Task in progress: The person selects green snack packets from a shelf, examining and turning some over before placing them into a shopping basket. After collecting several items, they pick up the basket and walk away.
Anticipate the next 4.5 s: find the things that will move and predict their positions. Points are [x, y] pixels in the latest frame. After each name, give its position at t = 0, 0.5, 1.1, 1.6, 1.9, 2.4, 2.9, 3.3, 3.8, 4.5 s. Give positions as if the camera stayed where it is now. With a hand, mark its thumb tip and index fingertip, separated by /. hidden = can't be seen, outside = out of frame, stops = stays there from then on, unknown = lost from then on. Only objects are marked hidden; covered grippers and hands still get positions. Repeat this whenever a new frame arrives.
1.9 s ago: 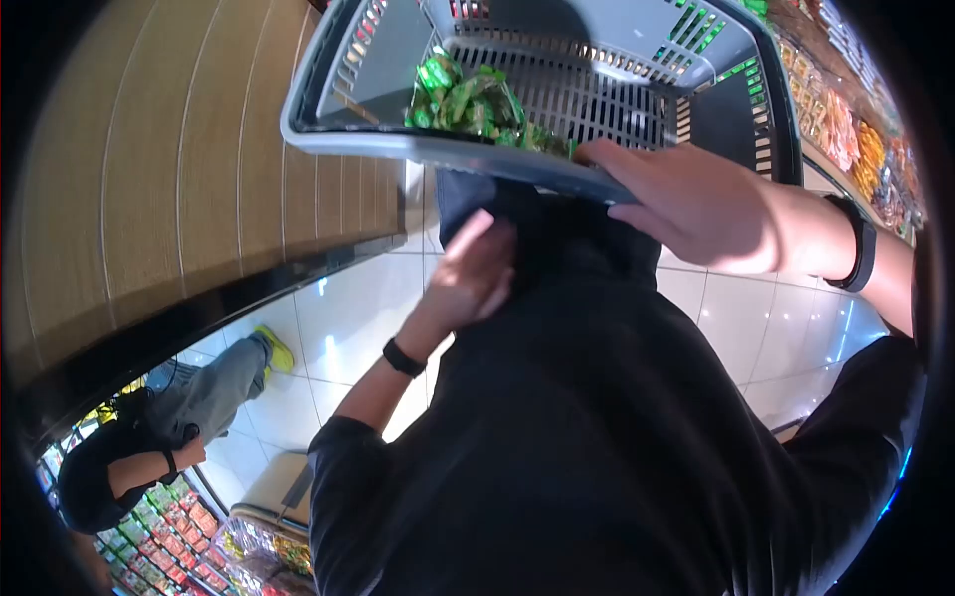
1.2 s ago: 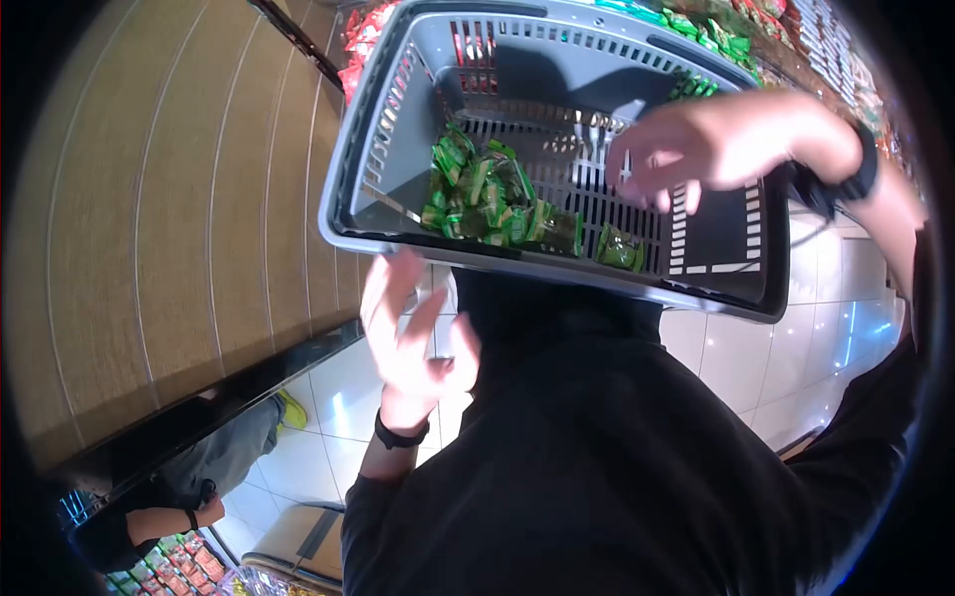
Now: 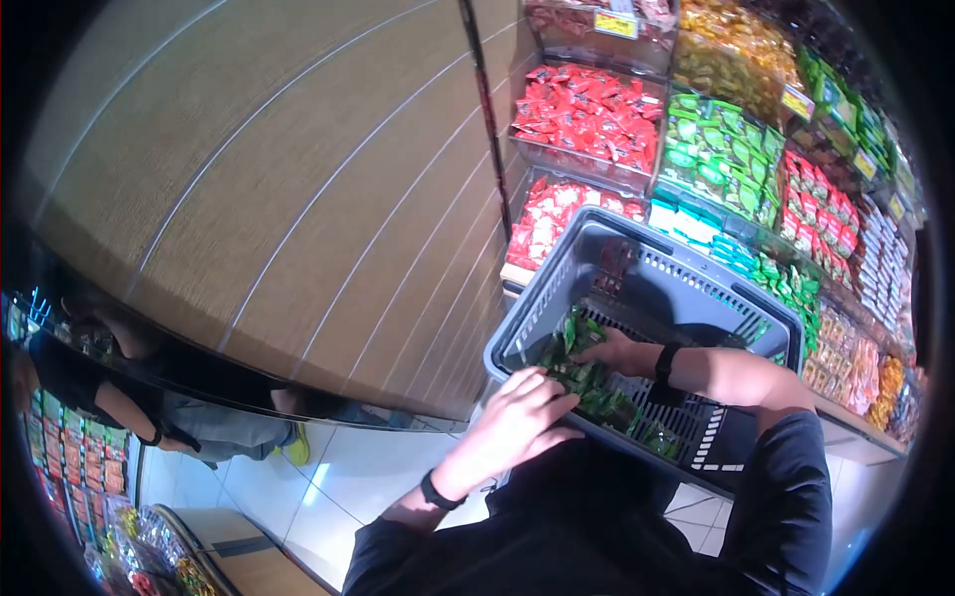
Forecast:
grey plastic shopping basket: [645, 346] [654, 363] stops
green snack packet: [582, 340] [644, 327] [773, 263] [715, 274] [722, 261] [726, 262] [796, 189] [746, 107] [773, 156] [771, 150]
green snack packet: hidden [624, 311] [751, 249] [698, 263] [697, 256] [688, 251] [732, 289] [736, 305] stops
left hand: [574, 441]/[575, 400] [696, 245]/[693, 212] [764, 292]/[772, 242] [713, 234]/[715, 249] [700, 212]/[719, 228] [714, 256]/[697, 234] [731, 278]/[732, 268] [742, 295]/[741, 289] [731, 300]/[730, 293] [739, 299]/[738, 292]
right hand: [577, 358]/[572, 335] [657, 334]/[658, 312] [763, 259]/[787, 237] [724, 281]/[728, 286] [745, 300]/[750, 294] [758, 270]/[758, 262] [811, 177]/[812, 178] [753, 92]/[756, 90] [779, 146]/[785, 146] [764, 150]/[774, 147]

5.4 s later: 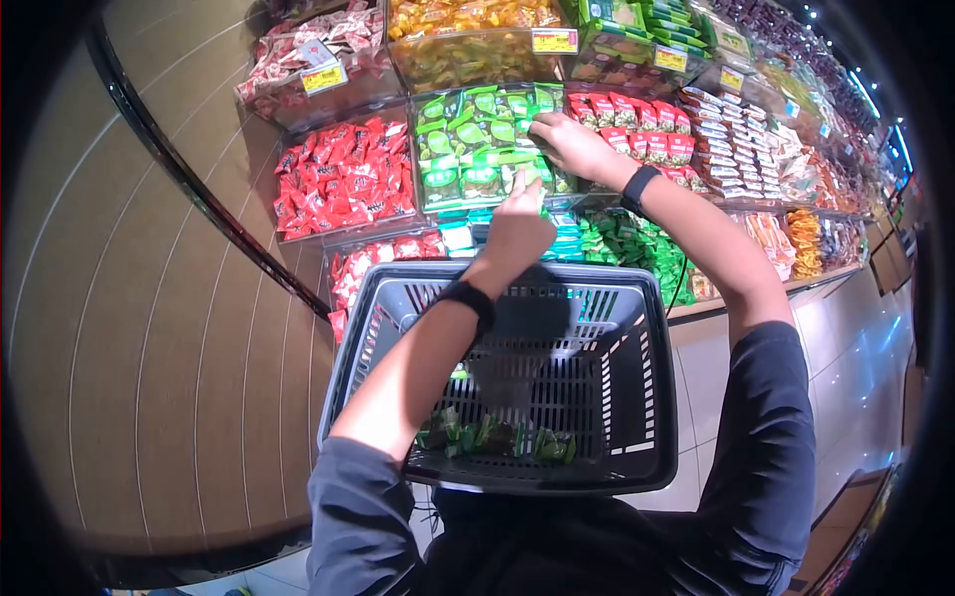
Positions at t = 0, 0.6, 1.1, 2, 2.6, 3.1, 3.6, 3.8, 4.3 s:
green snack packet: [525, 185] [522, 201] [522, 201] [431, 281] [452, 288] [444, 309] [438, 303] [450, 300] [448, 295]
left hand: [540, 213]/[532, 168] [534, 222]/[531, 192] [536, 214]/[528, 180] [382, 261]/[410, 260] [418, 263]/[435, 274] [417, 276]/[421, 285] [436, 288]/[448, 292] [444, 296]/[453, 291] [441, 288]/[453, 290]
right hand: [546, 149]/[531, 128] [548, 146]/[536, 132] [550, 139]/[538, 121] [476, 295]/[467, 265] [478, 290]/[480, 291] [462, 304]/[470, 307] [461, 305]/[460, 301] [471, 294]/[466, 284] [461, 307]/[468, 297]

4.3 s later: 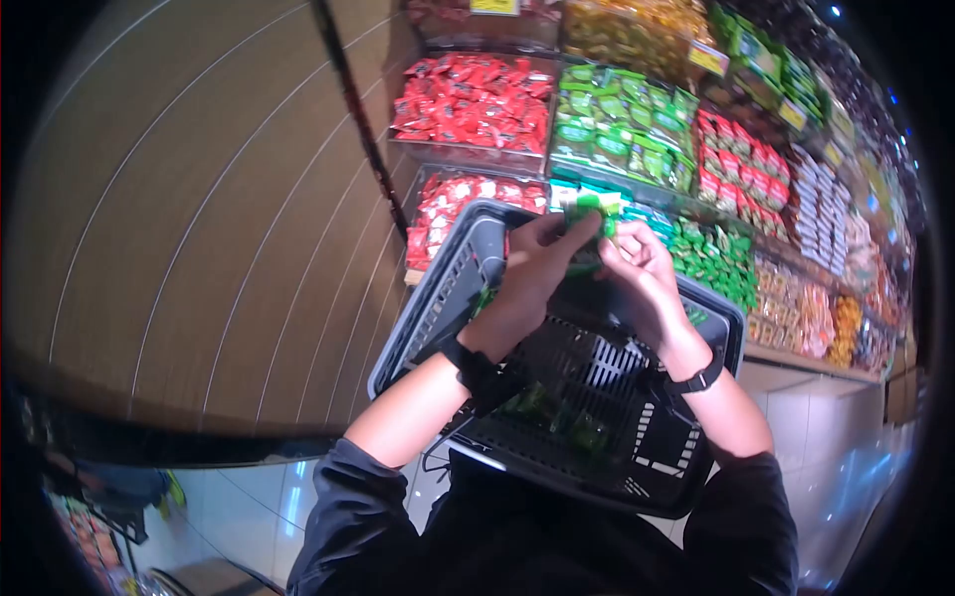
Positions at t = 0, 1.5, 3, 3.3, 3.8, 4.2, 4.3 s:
green snack packet: [591, 228] [623, 95] [616, 92] [618, 92] [612, 79] stops
left hand: [590, 218]/[592, 227] [633, 269]/[634, 263] [631, 258]/[640, 264] [629, 258]/[642, 262] [630, 253]/[642, 260] stops
right hand: [603, 242]/[609, 237] [619, 100]/[632, 104] [609, 105]/[631, 92] [615, 97]/[631, 86] [611, 67]/[631, 63] stops

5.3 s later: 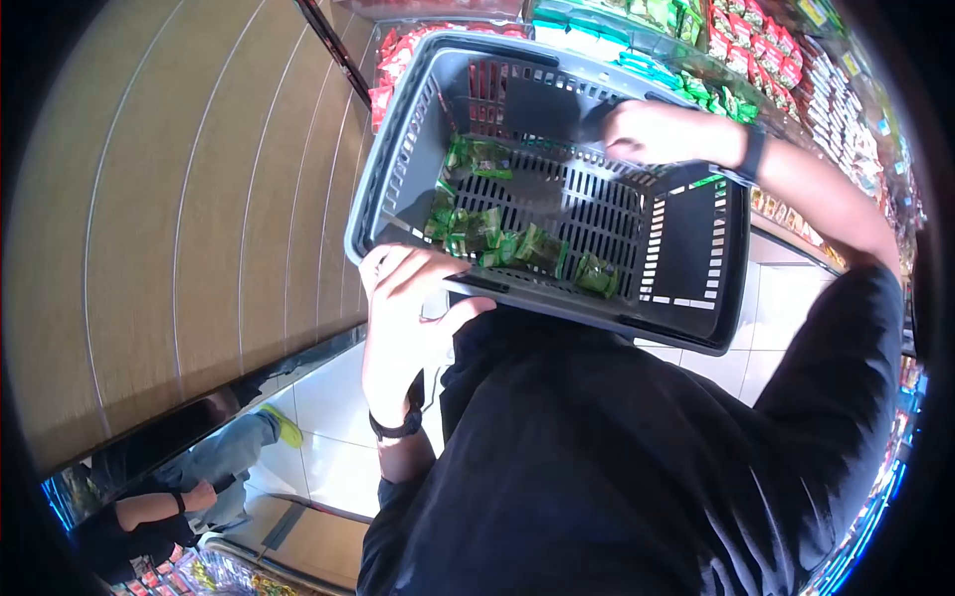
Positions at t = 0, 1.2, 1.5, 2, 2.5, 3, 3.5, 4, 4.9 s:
green snack packet: [470, 155] [470, 142] [502, 149] [572, 151] [523, 189] [550, 230] [571, 152] outside outside
left hand: [486, 308]/[463, 272] [490, 304]/[465, 267] [514, 220]/[462, 164] [526, 211]/[538, 186] [460, 240]/[473, 259] [495, 265]/[476, 208] [567, 210]/[544, 156] [529, 215]/[539, 202] [521, 222]/[528, 210]
right hand: [628, 162]/[624, 151] [448, 151]/[468, 125] [474, 151]/[496, 138] [604, 99]/[617, 137] [572, 128]/[594, 167] [573, 193]/[598, 207] [594, 155]/[584, 168] outside outside

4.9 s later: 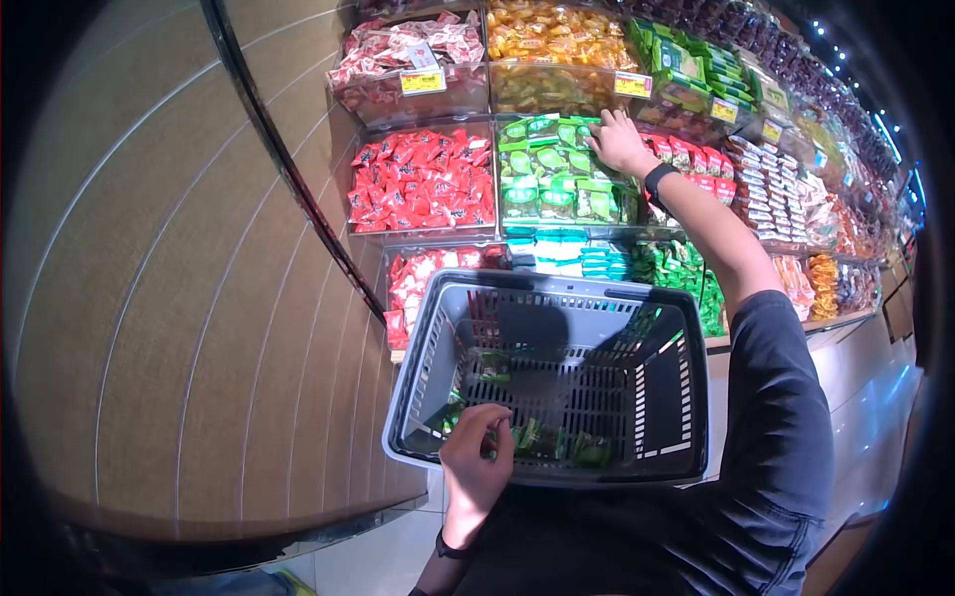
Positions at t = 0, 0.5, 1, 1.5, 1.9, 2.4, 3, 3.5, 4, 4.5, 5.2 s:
green snack packet: hidden hidden hidden [465, 405] [461, 406] [461, 393] [406, 404] [400, 409] [396, 415] [503, 313] [544, 265]
bunch of green snack packets: hidden hidden hidden hidden hidden hidden hidden [487, 411] [481, 418] [580, 296] [598, 271]
left hand: [503, 423]/[506, 414] [502, 418]/[502, 412] [444, 449]/[450, 438] [447, 458]/[451, 452] [445, 454]/[451, 449] [450, 424]/[408, 387] [417, 409]/[395, 384] [406, 418]/[389, 389] [402, 423]/[388, 390] [519, 314]/[505, 276] [572, 261]/[550, 245]
right hand: [588, 141]/[594, 130] [591, 136]/[590, 120] [554, 393]/[534, 368] [462, 410]/[457, 383] [460, 414]/[459, 395] [466, 390]/[464, 376] [507, 385]/[482, 362] [488, 427]/[486, 398] [495, 434]/[480, 395] [570, 336]/[562, 284] [584, 286]/[588, 265]

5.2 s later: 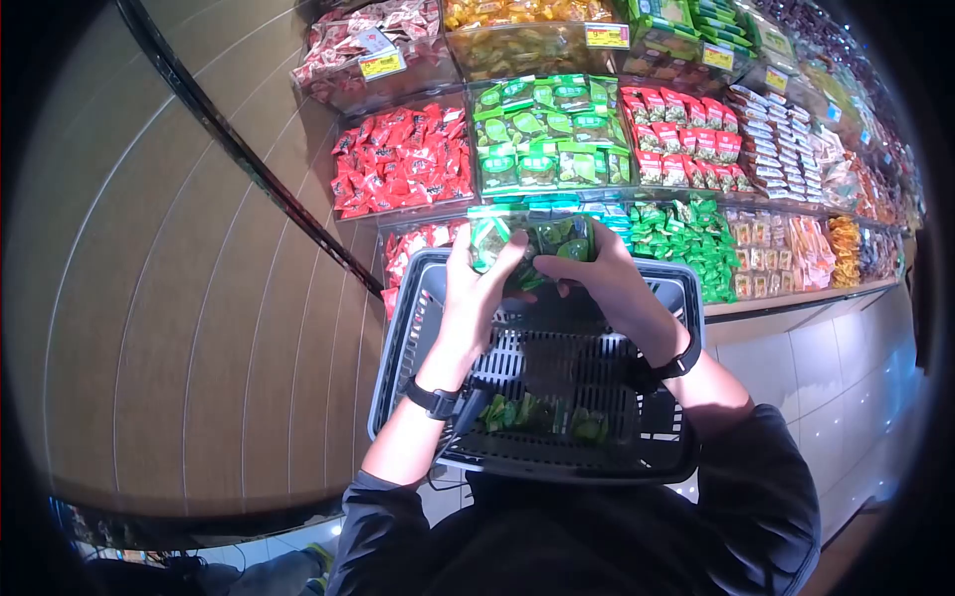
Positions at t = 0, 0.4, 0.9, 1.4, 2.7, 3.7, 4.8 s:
green snack packet: [497, 243] [481, 241] [490, 260] [512, 279] [484, 258] [499, 295] [503, 300]
bunch of green snack packets: [560, 246] [553, 262] [546, 282] [567, 293] [570, 246] [551, 303] [548, 320]
left hand: [523, 238]/[507, 221] [509, 262]/[480, 222] [504, 254]/[501, 244] [498, 255]/[522, 248] [515, 278]/[485, 234] [525, 311]/[487, 268] [523, 315]/[488, 275]
right hand: [540, 264]/[551, 239] [544, 288]/[547, 252] [541, 311]/[552, 267] [565, 297]/[552, 269] [552, 267]/[559, 254] [533, 321]/[529, 298] [540, 335]/[531, 312]

